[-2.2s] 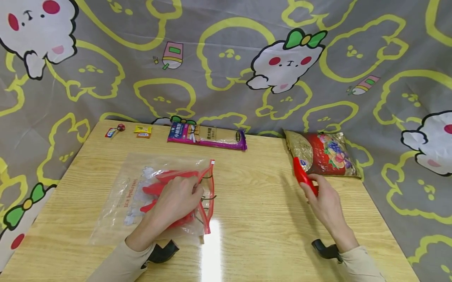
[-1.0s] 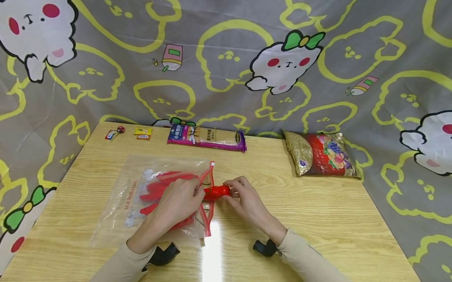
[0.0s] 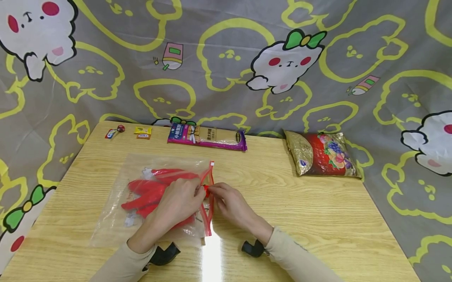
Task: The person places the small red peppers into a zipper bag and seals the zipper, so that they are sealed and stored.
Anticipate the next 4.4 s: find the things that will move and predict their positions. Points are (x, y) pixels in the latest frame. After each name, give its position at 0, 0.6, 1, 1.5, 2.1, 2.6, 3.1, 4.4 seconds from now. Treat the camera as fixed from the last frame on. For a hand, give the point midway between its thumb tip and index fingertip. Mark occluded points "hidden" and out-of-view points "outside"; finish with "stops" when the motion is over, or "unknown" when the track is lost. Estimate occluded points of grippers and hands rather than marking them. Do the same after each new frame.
clear zipper bag with red seal: (157, 201) (157, 201) (157, 201) (158, 202) (163, 202) (190, 208) (206, 213) (228, 194)
small red pepper: (204, 190) (205, 190) (205, 191) (206, 192) (209, 201) (223, 213) (232, 217) hidden
left hand: (207, 192) (208, 192) (209, 193) (210, 196) (210, 201) (216, 218) outside (180, 156)
right hand: (219, 192) (221, 194) (234, 193) (228, 179) (226, 179) (250, 184) (266, 186) (305, 158)

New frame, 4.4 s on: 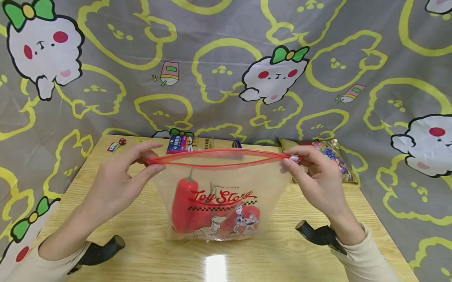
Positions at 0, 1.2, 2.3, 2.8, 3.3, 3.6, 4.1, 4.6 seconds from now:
left hand: (173, 162) (176, 163) (218, 151) (274, 166) (279, 167) (277, 165) (276, 163) (276, 168)
right hand: (289, 161) (282, 178) (286, 167) (281, 165) stops

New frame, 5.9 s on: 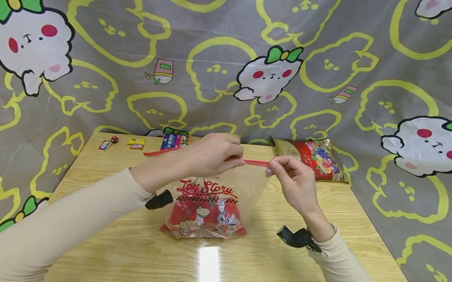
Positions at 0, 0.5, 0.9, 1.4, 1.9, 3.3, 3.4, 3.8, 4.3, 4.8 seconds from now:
clear zipper bag with red seal: (206, 193) (206, 193) (205, 194) (205, 194) (207, 194) (208, 203) (209, 203) (210, 203) (210, 204) (206, 204)
left hand: (246, 164) (229, 161) (214, 160) (196, 159) (178, 159) (174, 176) (173, 175) (200, 179) (199, 192) (177, 182)
right hand: (277, 165) (277, 164) (278, 164) (279, 164) (281, 165) (231, 176) (233, 177) (235, 176) (257, 173) (258, 191)

